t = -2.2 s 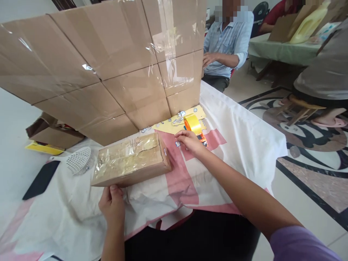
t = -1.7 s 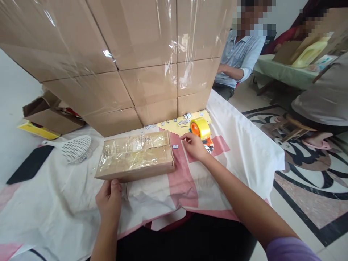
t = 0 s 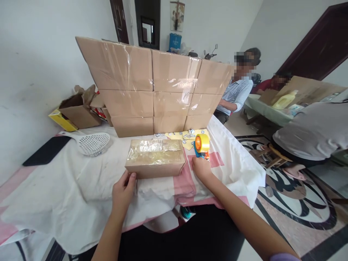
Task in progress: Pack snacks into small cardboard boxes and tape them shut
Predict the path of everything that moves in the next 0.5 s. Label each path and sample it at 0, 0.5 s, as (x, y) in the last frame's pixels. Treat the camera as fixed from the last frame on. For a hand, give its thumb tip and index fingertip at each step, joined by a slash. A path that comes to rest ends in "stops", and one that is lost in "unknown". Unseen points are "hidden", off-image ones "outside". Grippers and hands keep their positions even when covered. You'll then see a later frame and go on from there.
right hand: (196, 162)/(195, 164) (183, 149)/(186, 147)

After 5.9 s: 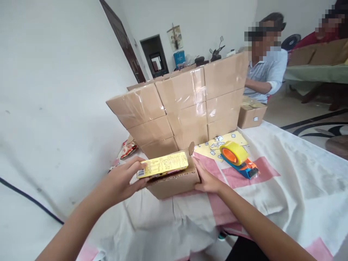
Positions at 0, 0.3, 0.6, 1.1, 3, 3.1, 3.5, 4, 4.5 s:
small cardboard box with printed flap: (173, 181) (175, 181) (171, 182) (167, 195) (166, 187) (175, 194) (185, 194) (185, 202) (184, 193)
yellow snack box: (163, 165) (151, 177) (159, 171) (163, 181) (173, 182) (177, 188) (191, 191) stops
left hand: (144, 176)/(145, 169) (135, 186)/(132, 176) (142, 181)/(137, 174) (148, 184)/(142, 179) (142, 192)/(153, 181) (138, 192)/(156, 178) (136, 217)/(167, 192) (142, 256)/(158, 191) (159, 199)/(145, 183)
right hand: (195, 186)/(191, 157) (192, 188)/(190, 157) (192, 188)/(190, 157) (191, 188)/(187, 159) (181, 186)/(187, 195) (188, 186)/(193, 199) (235, 175)/(231, 170) (224, 184)/(211, 165) (208, 179)/(210, 152)

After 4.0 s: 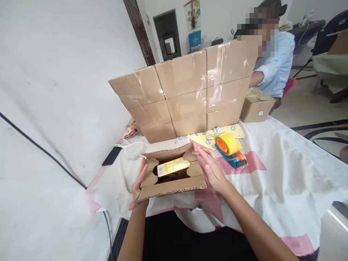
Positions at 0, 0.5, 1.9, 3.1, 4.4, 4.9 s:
small cardboard box with printed flap: (172, 178) (173, 173) (173, 169) (169, 171) stops
tape dispenser with yellow tape roll: (229, 149) (229, 149) (233, 145) (236, 155) (256, 157) (255, 158)
left hand: (125, 204)/(147, 164) (148, 171)/(138, 157) (175, 178)/(175, 164) (228, 159)/(224, 147) (248, 185)/(251, 186) (239, 187)/(242, 187)
right hand: (205, 165)/(197, 149) (192, 160)/(199, 137) (223, 147)/(227, 148) (272, 148)/(262, 156) (266, 152)/(249, 157) (273, 153)/(249, 151)

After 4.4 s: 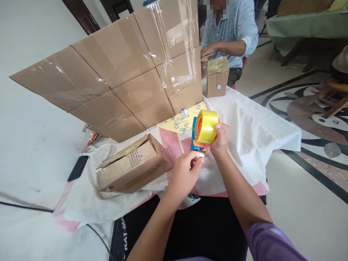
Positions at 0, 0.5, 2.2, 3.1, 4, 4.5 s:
tape dispenser with yellow tape roll: (204, 131) (200, 133) (189, 149) (193, 135) (190, 134) (190, 134)
left hand: (202, 159)/(206, 158) (198, 162)/(201, 162) (186, 175)/(185, 181) (93, 185)/(97, 184) (87, 251)/(91, 249) (98, 245)/(102, 243)
right hand: (213, 123)/(205, 132) (213, 124)/(199, 126) unknown

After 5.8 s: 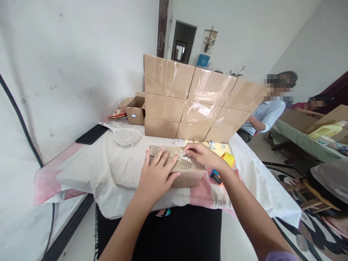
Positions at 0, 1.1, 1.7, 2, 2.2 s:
small cardboard box with printed flap: (175, 167) (173, 166) (173, 165) (172, 166) (168, 165)
left hand: (178, 171)/(178, 155) (175, 175)/(186, 166) (176, 174)/(185, 165) (168, 177)/(181, 172) (163, 176)/(176, 170)
right hand: (187, 152)/(186, 156) (187, 150)/(184, 145) (181, 152)/(182, 151) (197, 170)/(195, 147) (184, 192)/(195, 159)

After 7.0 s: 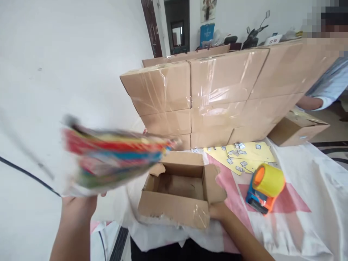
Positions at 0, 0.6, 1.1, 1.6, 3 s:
small plain cardboard box: (179, 191) (178, 192) (181, 195) (180, 194) (179, 205)
colorful snack bag: hidden (183, 179) (186, 181) (188, 188) (177, 187)
right hand: (193, 205)/(193, 204) (194, 206)/(200, 206) (195, 209)/(195, 199) (197, 215)/(201, 173) (208, 220)/(203, 187)

